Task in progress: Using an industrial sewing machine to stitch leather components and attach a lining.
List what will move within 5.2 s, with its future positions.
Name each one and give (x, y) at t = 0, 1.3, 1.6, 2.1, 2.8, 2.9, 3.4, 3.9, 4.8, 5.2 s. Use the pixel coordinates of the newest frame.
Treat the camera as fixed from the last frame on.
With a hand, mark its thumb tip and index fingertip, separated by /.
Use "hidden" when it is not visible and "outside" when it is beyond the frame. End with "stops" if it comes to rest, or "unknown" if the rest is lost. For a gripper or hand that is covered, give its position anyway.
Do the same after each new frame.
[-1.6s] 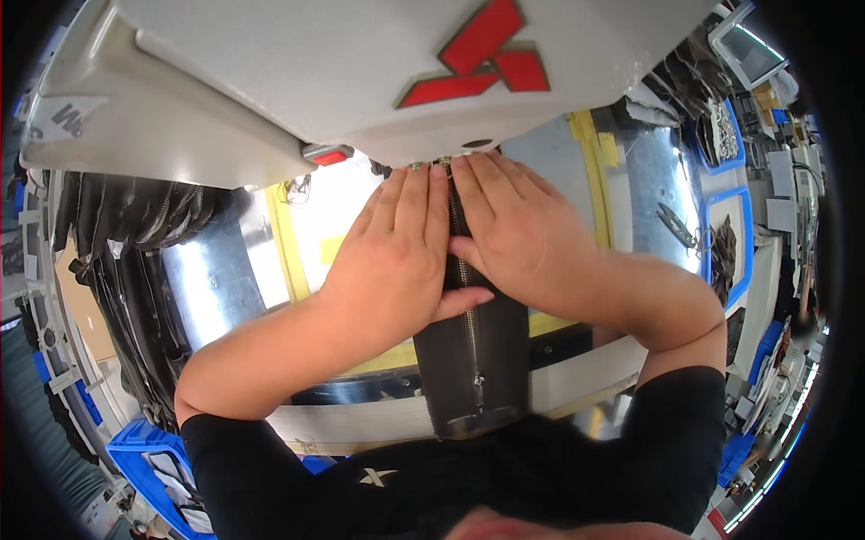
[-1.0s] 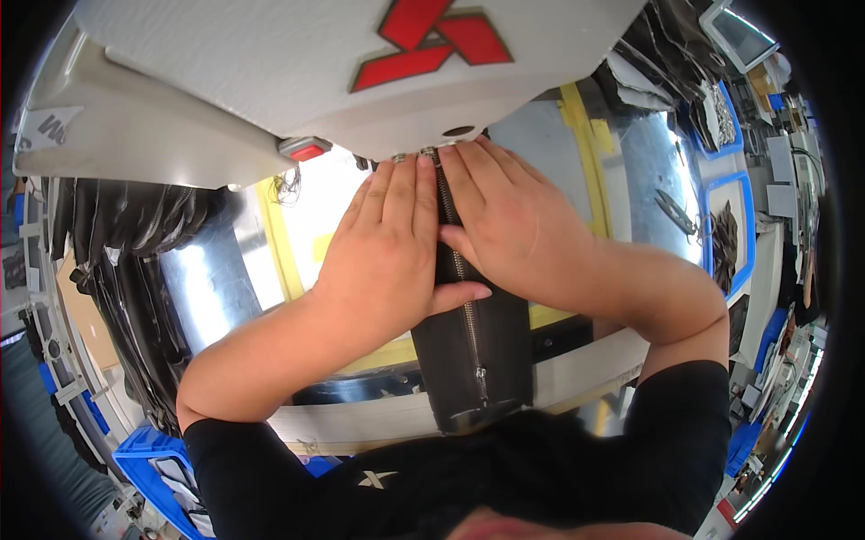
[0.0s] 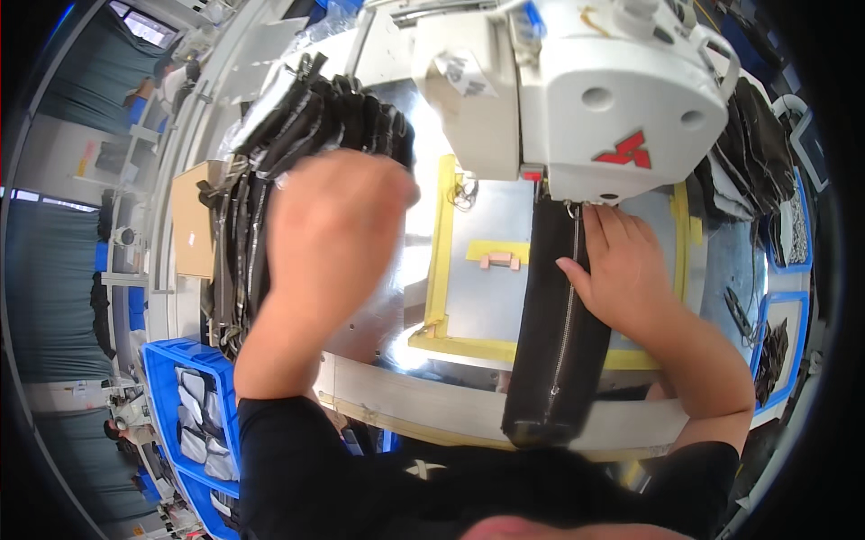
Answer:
long dark zipper panel with plaid flap: (568, 308) (559, 376) stops
rounded dark pocket piece with grey lining: hidden (555, 303) (564, 297) (560, 305) (561, 305) (560, 305) (556, 304) (559, 263) (546, 253) (553, 253)
left hand: (402, 188)/(391, 168) (538, 248)/(546, 228) (539, 239)/(544, 233) (549, 246)/(549, 235) (546, 245)/(551, 236) (548, 247)/(550, 236) (549, 244)/(543, 238) (531, 198)/(523, 179) (530, 189)/(534, 165) (533, 191)/(536, 167)
right hand: (567, 265)/(590, 209) (579, 269)/(588, 251) (583, 254)/(589, 247) (576, 252)/(576, 241) (573, 244)/(575, 239) (575, 246)/(577, 242) (575, 248)/(576, 241) (582, 194)/(593, 199) (577, 192)/(587, 193) (585, 193)/(595, 195)

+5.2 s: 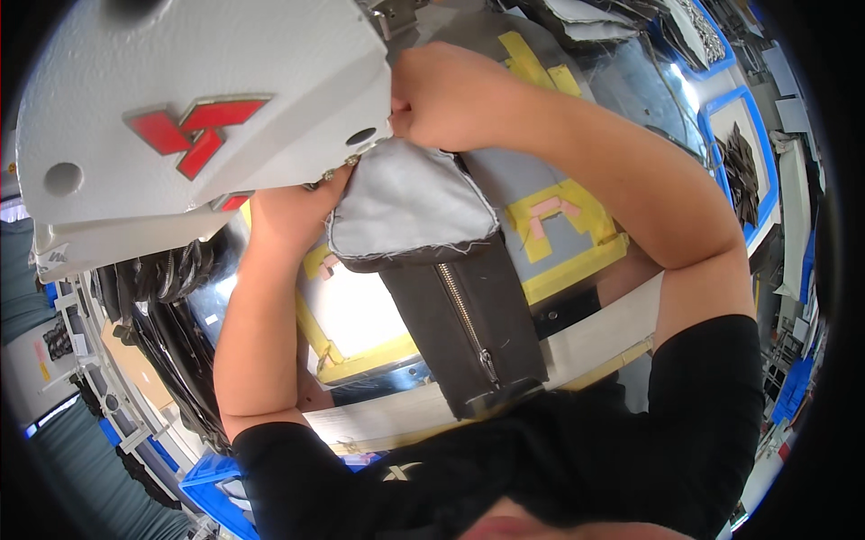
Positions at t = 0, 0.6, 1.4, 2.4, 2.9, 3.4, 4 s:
rounded dark pocket piece with grey lining: (408, 205) (421, 194) (423, 188) (440, 204) (444, 205) (433, 212) (438, 209)
left hand: (348, 156)/(339, 129) (350, 162)/(340, 138) (343, 163)/(338, 139) (443, 282)/(387, 263) (449, 262)/(417, 180) (434, 270)/(403, 197) unknown
right hand: (407, 121)/(422, 115) (407, 119)/(436, 107) (412, 117)/(439, 107) (419, 122)/(445, 114) (423, 116)/(444, 111) (410, 113)/(414, 108) (415, 119)/(425, 113)

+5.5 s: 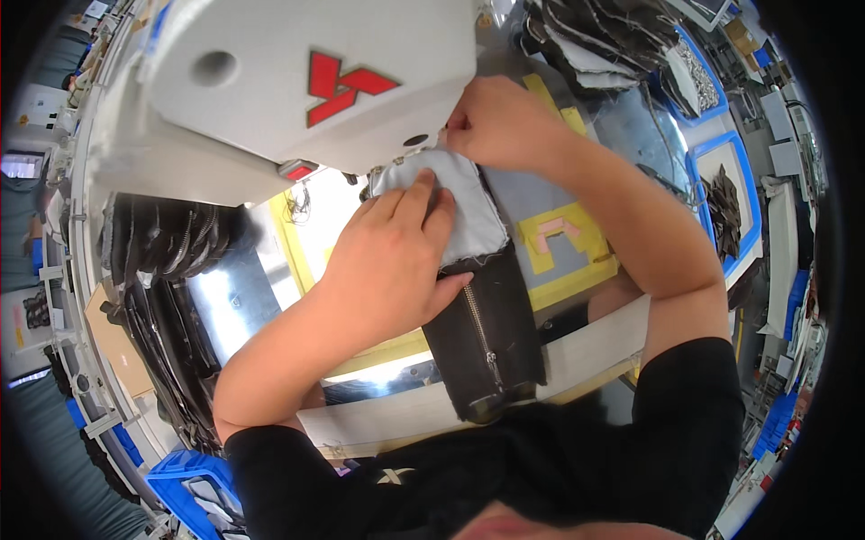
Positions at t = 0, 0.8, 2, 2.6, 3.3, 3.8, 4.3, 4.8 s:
long dark zipper panel with plaid flap: (473, 304) (392, 408) (409, 277) (465, 281) (510, 312) (493, 296) (497, 309) (467, 298)
rounded dark pocket piece with grey lining: (459, 209) (184, 362) (498, 480) (491, 442) (511, 447) (519, 442) (524, 444) (515, 444)
left hand: (450, 278)/(442, 199) (93, 362)/(78, 338) (349, 253)/(335, 153) (465, 288)/(464, 248) (475, 354)/(493, 328) (445, 368)/(486, 387) (460, 373)/(485, 370) (455, 382)/(479, 394)
right hand: (460, 135)/(461, 133) (521, 374)/(518, 353) (495, 420)/(455, 370) (473, 200)/(457, 164) (517, 388)/(492, 290) (493, 342)/(461, 278) (493, 367)/(473, 317) (476, 359)/(454, 295)

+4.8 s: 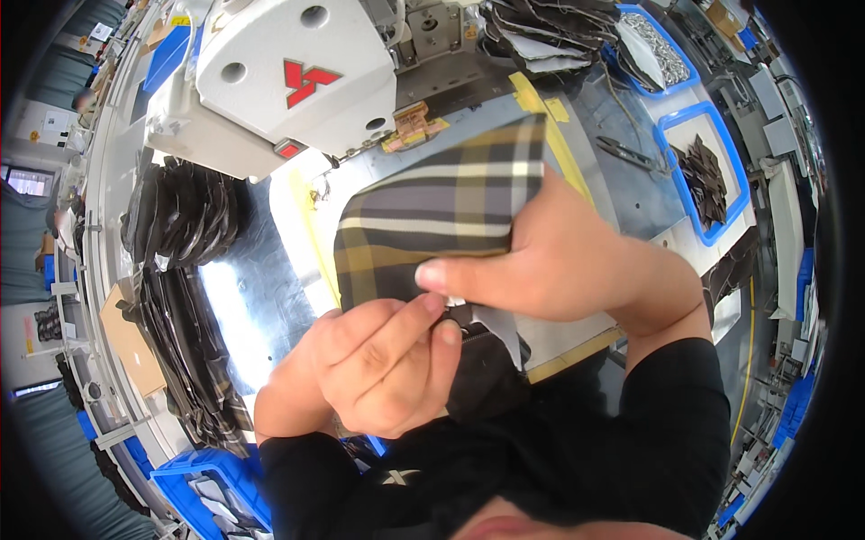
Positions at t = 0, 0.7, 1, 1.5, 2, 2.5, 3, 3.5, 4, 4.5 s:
long dark zipper panel with plaid flap: (426, 236) (397, 273) (386, 280) (405, 292) (408, 289) (426, 291) (430, 279) (436, 314) stops
left hand: (426, 323)/(446, 329) (418, 331)/(432, 342) (422, 333)/(427, 345) (418, 396)/(360, 345) (373, 346)/(382, 335) (386, 343)/(396, 316) (414, 324)/(393, 335) (429, 290)/(416, 257) (431, 282)/(429, 266) (439, 263)/(432, 246)
right hand: (434, 284)/(412, 231) (484, 264)/(458, 258) (472, 288)/(439, 283) (473, 319)/(453, 309) (466, 341)/(455, 341) (463, 338)/(452, 339) (469, 324)/(454, 326) (445, 277)/(436, 262) (452, 291)/(436, 273) (448, 262)/(449, 249)

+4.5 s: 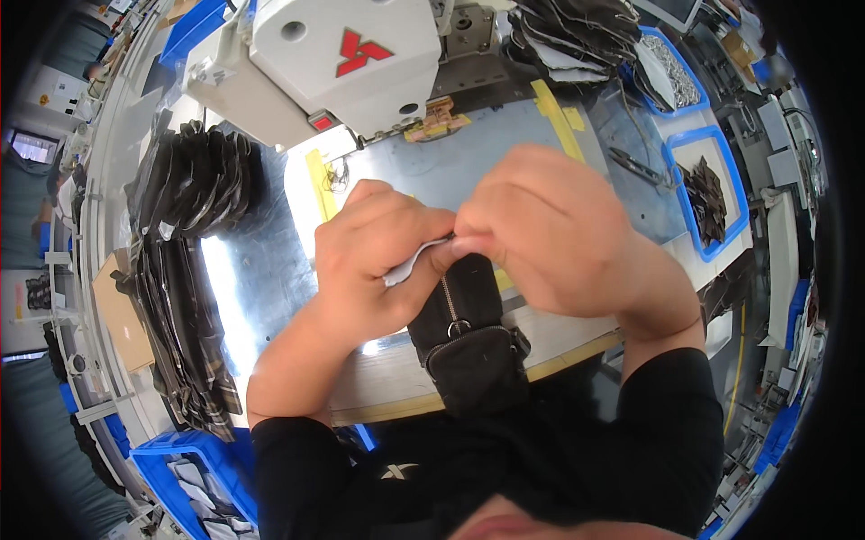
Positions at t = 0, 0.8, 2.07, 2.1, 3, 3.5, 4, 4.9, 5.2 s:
long dark zipper panel with plaid flap: (450, 294) (474, 244) (472, 225) (472, 224) (479, 239) (466, 239) (463, 238) (485, 241) (485, 237)
rounded dark pocket piece with grey lining: (477, 370) (501, 382) (502, 356) stops
small dark leather tab: hidden hidden hidden hidden hidden hidden (706, 169) (455, 156) (453, 154)
left hand: (458, 247)/(455, 228) (447, 176)/(418, 160) (466, 241)/(446, 164) (466, 241)/(446, 164) (468, 240)/(447, 161) (444, 233)/(440, 157) (449, 231)/(442, 158) (478, 251)/(472, 198) (479, 250)/(471, 199)
right hand: (472, 242)/(478, 228) (463, 147)/(480, 144) (470, 149)/(482, 138) (471, 144)/(483, 129) (467, 212)/(464, 172) (663, 124)/(669, 130) (706, 170)/(708, 168) (477, 165)/(473, 159) (476, 167)/(472, 159)

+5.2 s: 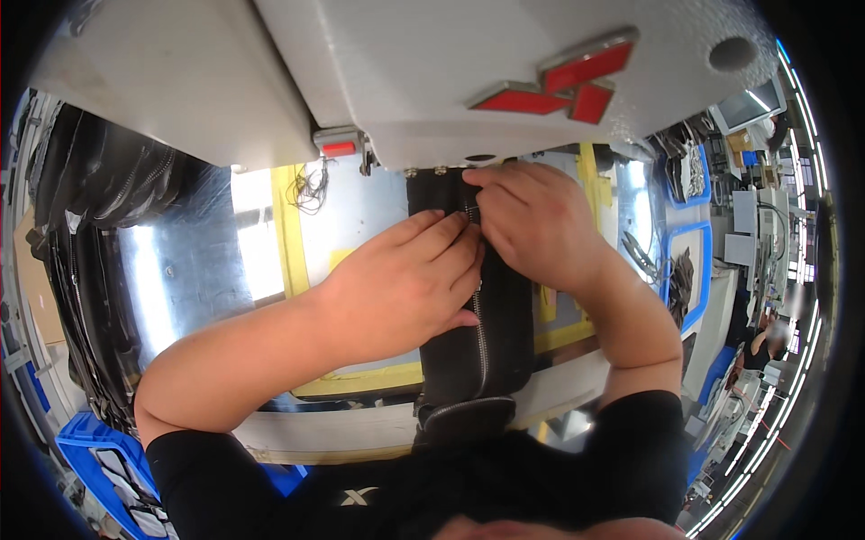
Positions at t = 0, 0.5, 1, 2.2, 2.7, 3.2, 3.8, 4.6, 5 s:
long dark zipper panel with plaid flap: (480, 305) (475, 295) (468, 297) (436, 298) (439, 297) (438, 296) (447, 289) (470, 300) (472, 300)
small dark leather tab: (468, 190) (461, 187) (461, 191) (422, 178) (424, 180) (426, 179) hidden hidden (467, 195)
silver metal D-ring: hidden hidden hidden hidden hidden hidden hidden (714, 164) (474, 204)
left hand: (467, 315)/(473, 253) (457, 296)/(467, 234) (445, 281)/(453, 209) (435, 283)/(411, 194) (436, 286)/(417, 194) (434, 287)/(418, 194) (437, 275)/(438, 198) (451, 285)/(461, 234) (456, 289)/(467, 218)
right hand: (489, 216)/(491, 206) (483, 214)/(473, 195) (482, 228)/(478, 210) (452, 222)/(440, 201) (454, 225)/(445, 201) (455, 225)/(447, 205) (680, 168)/(681, 166) (710, 170)/(711, 157) (494, 197)/(479, 187)

